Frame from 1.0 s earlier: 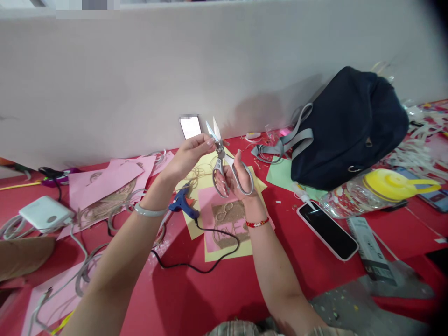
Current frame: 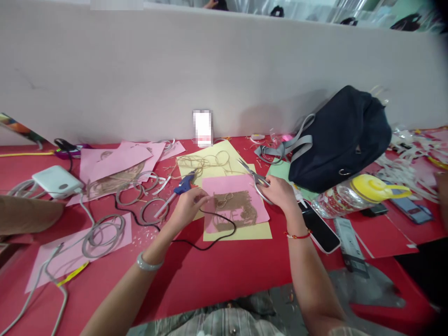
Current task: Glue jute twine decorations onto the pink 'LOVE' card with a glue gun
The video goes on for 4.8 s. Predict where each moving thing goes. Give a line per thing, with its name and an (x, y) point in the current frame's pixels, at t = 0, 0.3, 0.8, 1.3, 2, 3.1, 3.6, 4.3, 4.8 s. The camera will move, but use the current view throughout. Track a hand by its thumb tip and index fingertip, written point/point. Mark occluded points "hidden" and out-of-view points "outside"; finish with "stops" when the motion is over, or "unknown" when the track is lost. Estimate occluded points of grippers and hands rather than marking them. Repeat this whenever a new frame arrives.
silver metal scissors: (255, 176) (263, 186) stops
blue hot glue gun: (184, 185) (184, 185) (184, 185) (185, 186) (226, 172) (245, 202) (244, 202) stops
left hand: (211, 197)/(208, 201) (221, 203)/(225, 207) (226, 198)/(230, 201) (145, 205)/(146, 207) (183, 166)/(179, 167) (209, 205)/(209, 209) stops
right hand: (254, 184)/(264, 189) (265, 194)/(273, 193) (261, 192)/(262, 188) (185, 197)/(190, 189) (231, 178)/(226, 188) (247, 210)/(251, 219) (248, 211)/(250, 220) (248, 214)/(253, 224) (248, 213)/(255, 225)

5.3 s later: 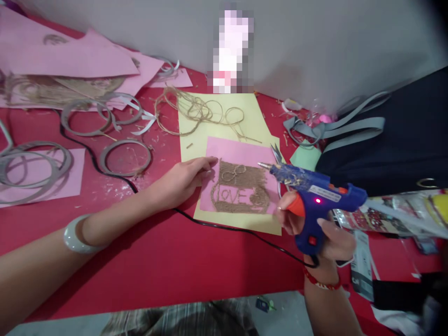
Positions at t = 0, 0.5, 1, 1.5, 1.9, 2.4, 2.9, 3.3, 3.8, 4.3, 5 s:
blue hot glue gun: (316, 194) (216, 150) (175, 157) stops
short jute twine piece: hidden hidden (209, 164) (242, 186) (235, 182) (233, 181) (234, 181) (235, 180) (234, 180) (234, 181) (249, 192)
left hand: (212, 174)/(212, 177) (111, 83)/(107, 101) (208, 160)/(200, 174) (240, 220)/(234, 219) (235, 214)/(234, 198) (235, 216)/(236, 188) (235, 215)/(236, 190) (234, 215)/(236, 191) (233, 215)/(234, 186) (234, 215)/(234, 187) (290, 314)/(288, 199)
right hand: (315, 213)/(290, 205) (213, 170)/(223, 163) (221, 164)/(217, 175) (248, 179)/(252, 186) (235, 179)/(241, 186) (232, 177)/(239, 184) (235, 176)/(247, 184) (236, 174)/(248, 183) (235, 177)/(247, 184) (235, 176)/(247, 184) (258, 231)/(271, 170)

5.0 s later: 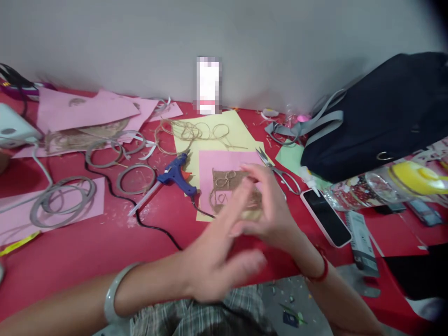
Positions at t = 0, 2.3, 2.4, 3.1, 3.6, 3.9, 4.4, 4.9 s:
blue hot glue gun: (174, 173) (217, 139) (264, 142) (275, 177) (273, 177) (273, 177) (273, 177) (278, 177)
right hand: (237, 209)/(243, 165) (214, 164)/(215, 157) (248, 166)/(244, 163) (274, 194)/(267, 197) (272, 193)/(264, 193) (272, 194)/(264, 193) (272, 194)/(265, 195) (273, 198)/(269, 196)

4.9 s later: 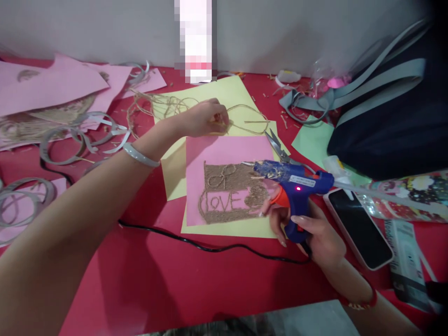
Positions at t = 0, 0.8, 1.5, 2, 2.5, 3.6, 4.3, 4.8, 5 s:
blue hot glue gun: (298, 184) (297, 183) (311, 186) (304, 185) (297, 186) (272, 189) (274, 190) (277, 193) (279, 193)
long tangled jute twine: (161, 107) (161, 107) (173, 111) (181, 113) (175, 113) (163, 115) stops
short jute twine piece: (227, 125) (250, 175) (220, 128) hidden hidden hidden hidden hidden hidden
left hand: (224, 131)/(228, 126) (239, 185)/(246, 176) (214, 118)/(215, 119) (186, 106)/(183, 102) (164, 80)/(166, 103) (191, 169)/(197, 171) stops
right hand: (287, 214)/(280, 209) (294, 210)/(281, 202) (301, 216)/(293, 213) (296, 214)/(278, 197) (292, 214)/(274, 202) (268, 213)/(262, 209) (271, 214)/(270, 216) (275, 217)/(276, 222) (275, 217)/(277, 223)

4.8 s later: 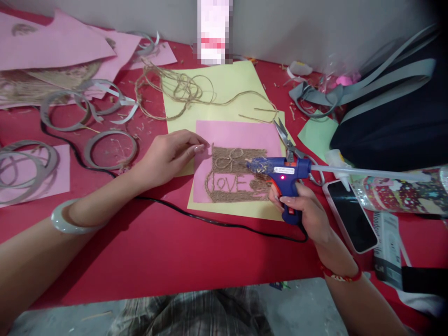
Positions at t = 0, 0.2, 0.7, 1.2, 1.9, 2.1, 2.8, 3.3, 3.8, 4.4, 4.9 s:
blue hot glue gun: (283, 174) (285, 174) (286, 176) (285, 177) (291, 178) (308, 175) (178, 129) (165, 134) stops
short jute twine piece: hidden hidden hidden hidden hidden hidden hidden (220, 151) (238, 156) stops
left hand: (202, 147)/(205, 151) (202, 147)/(205, 151) (204, 148)/(206, 151) (204, 147)/(205, 152) (203, 148)/(205, 152) (202, 148)/(205, 150) (93, 17)/(121, 53) (222, 150)/(212, 133) (229, 167)/(232, 156) (235, 180)/(235, 156) (237, 183)/(237, 159)
right hand: (279, 197)/(279, 203) (279, 198)/(280, 204) (279, 199)/(280, 205) (279, 198)/(280, 204) (282, 201)/(285, 213) (293, 199)/(293, 211) (189, 152)/(191, 128) (216, 137)/(229, 154) (238, 157)/(245, 165) (243, 156)/(246, 164) (238, 159)/(245, 167)

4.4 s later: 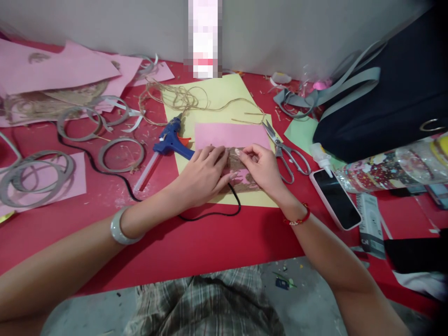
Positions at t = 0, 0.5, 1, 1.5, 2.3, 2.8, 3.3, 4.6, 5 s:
left hand: (233, 174)/(230, 154) (235, 177)/(233, 157) (234, 176)/(234, 154) (234, 177)/(233, 155) (234, 177)/(235, 158) (234, 178)/(231, 152) (233, 178)/(232, 152) (253, 173)/(238, 177) (255, 199)/(238, 184)
right hand: (237, 153)/(241, 160) (234, 156)/(241, 163) (237, 158)/(245, 164) (238, 160)/(244, 164) (239, 161)/(245, 165) (240, 160)/(246, 164) (239, 160)/(246, 164) (246, 169)/(256, 171) unknown

